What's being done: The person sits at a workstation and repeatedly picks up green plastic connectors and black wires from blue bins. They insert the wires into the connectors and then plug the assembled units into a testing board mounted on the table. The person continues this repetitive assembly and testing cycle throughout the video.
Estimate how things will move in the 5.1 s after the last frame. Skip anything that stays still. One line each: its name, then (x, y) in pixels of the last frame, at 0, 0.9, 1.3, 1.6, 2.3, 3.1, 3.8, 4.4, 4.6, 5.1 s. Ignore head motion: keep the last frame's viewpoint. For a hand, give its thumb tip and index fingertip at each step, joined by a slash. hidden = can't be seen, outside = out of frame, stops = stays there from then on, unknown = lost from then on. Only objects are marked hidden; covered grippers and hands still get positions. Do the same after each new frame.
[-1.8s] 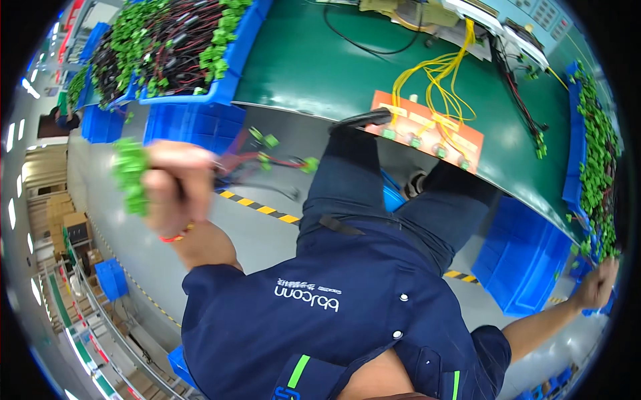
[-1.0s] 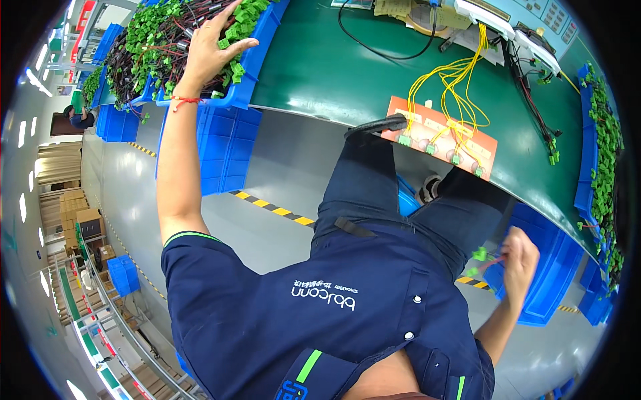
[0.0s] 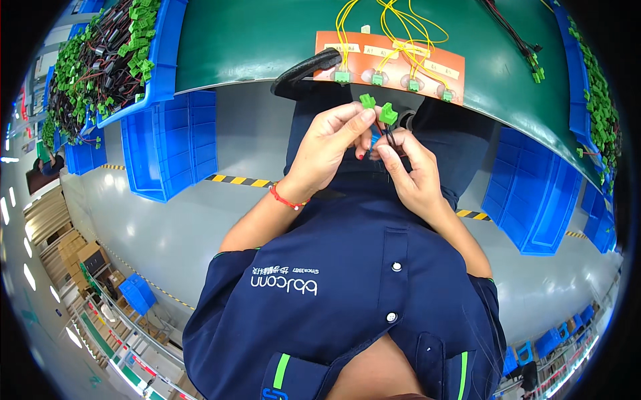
red-black wire harness with green connectors: (379, 135) (390, 157) (377, 131) (363, 134) (360, 128) (365, 162) (366, 146) (369, 138) (372, 138) (374, 131)
left hand: (369, 113)/(388, 119) (363, 91)/(378, 115) (358, 110)/(371, 107) (346, 105)/(365, 120) (350, 99)/(355, 96) (368, 146)/(373, 161) (368, 156)/(374, 141) (376, 166)/(384, 165) (384, 171)/(394, 176) (387, 156)/(402, 165)
right hand: (379, 152)/(382, 147) (405, 176)/(405, 172) (381, 146)/(378, 138) (372, 162)/(370, 141) (388, 170)/(370, 176) (428, 124)/(403, 125) (416, 106)/(392, 109) (441, 125)/(422, 119) (440, 118)/(421, 119) (433, 138)/(417, 134)

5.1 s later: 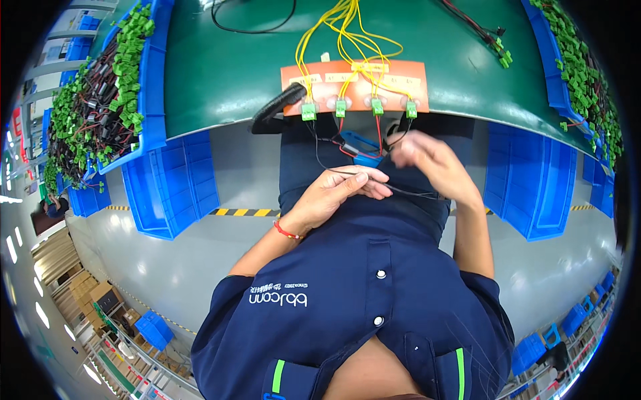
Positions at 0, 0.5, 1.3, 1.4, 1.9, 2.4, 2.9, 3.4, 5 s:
red-black wire harness with green connectors: (351, 151) (353, 152) (349, 184) (346, 188) (318, 169) (302, 179) (312, 169) (311, 171) (318, 169)
left hand: (366, 174)/(384, 179) (347, 161)/(353, 157) (323, 129)/(342, 141) (321, 143)/(338, 158) (329, 152)/(366, 184) (307, 159)/(344, 181) (320, 151)/(351, 173) (320, 154)/(350, 173) (330, 153)/(359, 173)
right hand: (408, 148)/(394, 147) (424, 161)/(406, 170) (405, 124)/(373, 131) (385, 129)/(364, 146) (593, 87)/(584, 74) unknown

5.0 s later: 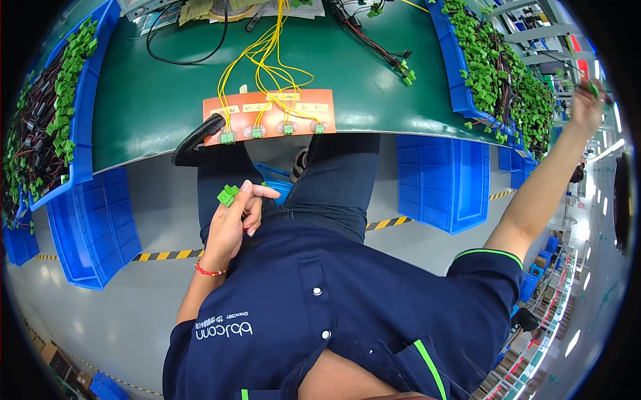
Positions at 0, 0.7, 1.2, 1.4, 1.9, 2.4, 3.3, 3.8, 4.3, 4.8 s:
red-black wire harness with green connectors: (236, 198) (247, 201) (274, 207) (294, 203) (229, 186) (258, 212) (213, 180) (213, 171) (227, 181) (261, 199)
red-black wire harness with green connectors: hidden (524, 136) (469, 182) (449, 233) (329, 179) (268, 178) (263, 163) (280, 170) (255, 170) (256, 178)
left hand: (247, 181)/(275, 198) (264, 186)/(287, 202) (296, 196)/(314, 205) (317, 194)/(333, 198) (243, 163)/(268, 149) (282, 203)/(301, 219) (231, 155)/(249, 160) (231, 149)/(251, 151) (241, 168)/(261, 160) (280, 194)/(283, 198)

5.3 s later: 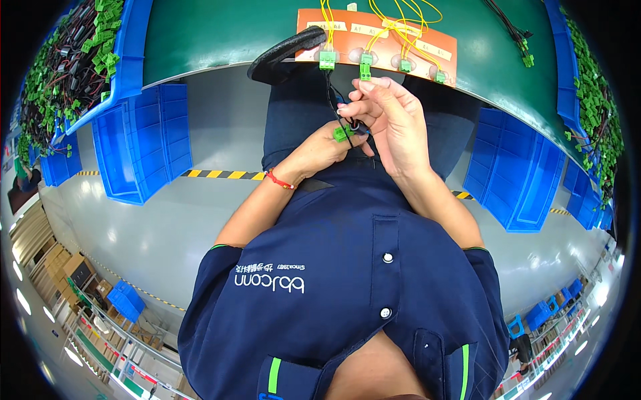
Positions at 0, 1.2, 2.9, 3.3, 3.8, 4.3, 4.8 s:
red-black wire harness with green connectors: (343, 134) (320, 144) (322, 146) (335, 159) (337, 158) (331, 146) (285, 113)
red-black wire harness with green connectors: (357, 124) (344, 147) (361, 128) (364, 120) (367, 133) (363, 114) (364, 116)
left hand: (366, 134)/(368, 145) (343, 154)/(361, 155) (348, 136)/(352, 140) (361, 151)/(368, 154) (373, 159)/(385, 174) (367, 145)/(387, 152) (311, 98)/(329, 121)
right hand: (372, 82)/(357, 88) (409, 100)/(387, 93) (392, 89)/(404, 74) (411, 98)/(411, 80) (434, 93)/(409, 102) (417, 140)/(401, 144) (466, 128)/(444, 138)

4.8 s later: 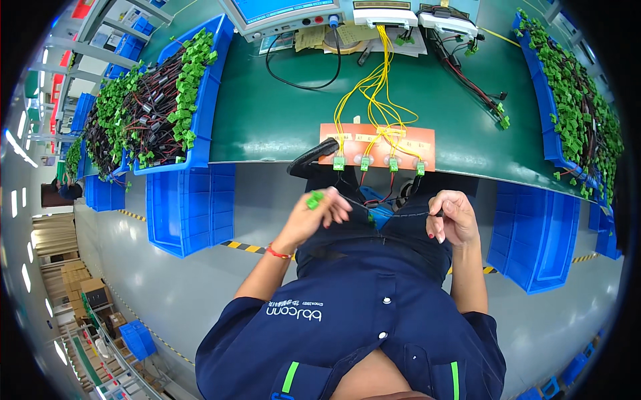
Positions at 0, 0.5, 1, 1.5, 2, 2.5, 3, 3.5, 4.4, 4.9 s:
red-black wire harness with green connectors: (314, 200) (331, 183) (335, 234) (329, 224) (332, 219) (338, 218) (336, 220) (341, 220) (326, 204) (319, 193)
red-black wire harness with green connectors: (371, 202) (371, 201) (386, 236) (347, 208) (349, 201) (354, 202) (351, 203) (357, 203) (332, 184) (322, 173)
red-black wire harness with green connectors: hidden hidden hidden (591, 121) hidden (603, 136) hidden (591, 206) (379, 213) (356, 201)
left hand: (333, 190)/(348, 207) (354, 170)/(372, 176) (360, 242)/(366, 253) (359, 214)/(373, 220) (360, 208)/(374, 215) (366, 208)/(378, 217) (363, 208)/(375, 217) (373, 210)/(384, 206) (348, 184)/(366, 190) (339, 172)/(355, 178)
right hand: (448, 201)/(432, 213) (408, 197)/(397, 188) (405, 254)/(396, 247) (590, 115)/(592, 115) unknown

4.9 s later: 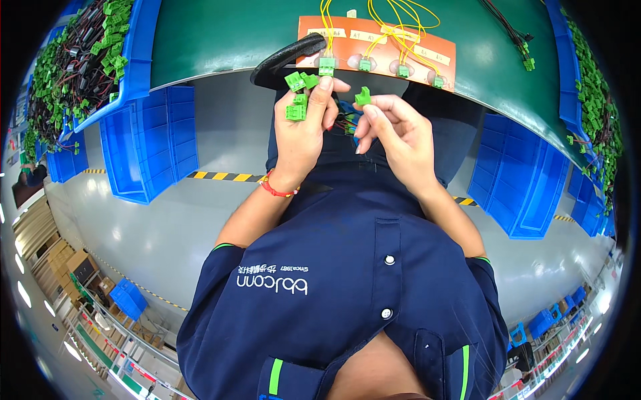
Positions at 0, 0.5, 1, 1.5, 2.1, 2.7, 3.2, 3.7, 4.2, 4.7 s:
red-black wire harness with green connectors: (296, 108) (277, 124) (313, 136) (326, 132) (311, 133) (332, 143) (294, 144) (289, 139) (306, 140) (311, 142)
red-black wire harness with green connectors: (299, 81) (282, 102) (322, 115) (343, 117) (327, 118) (345, 119) (295, 121) (289, 118) (311, 119) (319, 124)
red-black wire harness with green connectors: (347, 118) (338, 114) (344, 112) (360, 135) (359, 126) (376, 127) (345, 133) (345, 137) (354, 125) (357, 125)
left hand: (325, 79)/(345, 88) (303, 99)/(323, 103) (343, 124)/(347, 108) (356, 122)/(369, 134) (343, 127)/(352, 130) (368, 129)/(372, 118) (317, 117)/(327, 117) (310, 111)/(320, 97) (334, 118)/(342, 103) (336, 127)/(343, 133)
right hand: (369, 111)/(358, 108) (373, 88)/(353, 95) (376, 83)/(351, 85) (377, 145)/(376, 130) (444, 133)/(436, 121) (375, 139)/(382, 131) (409, 94)/(388, 98) (412, 91)/(390, 90) (443, 111)/(416, 100) (436, 100)/(411, 117)

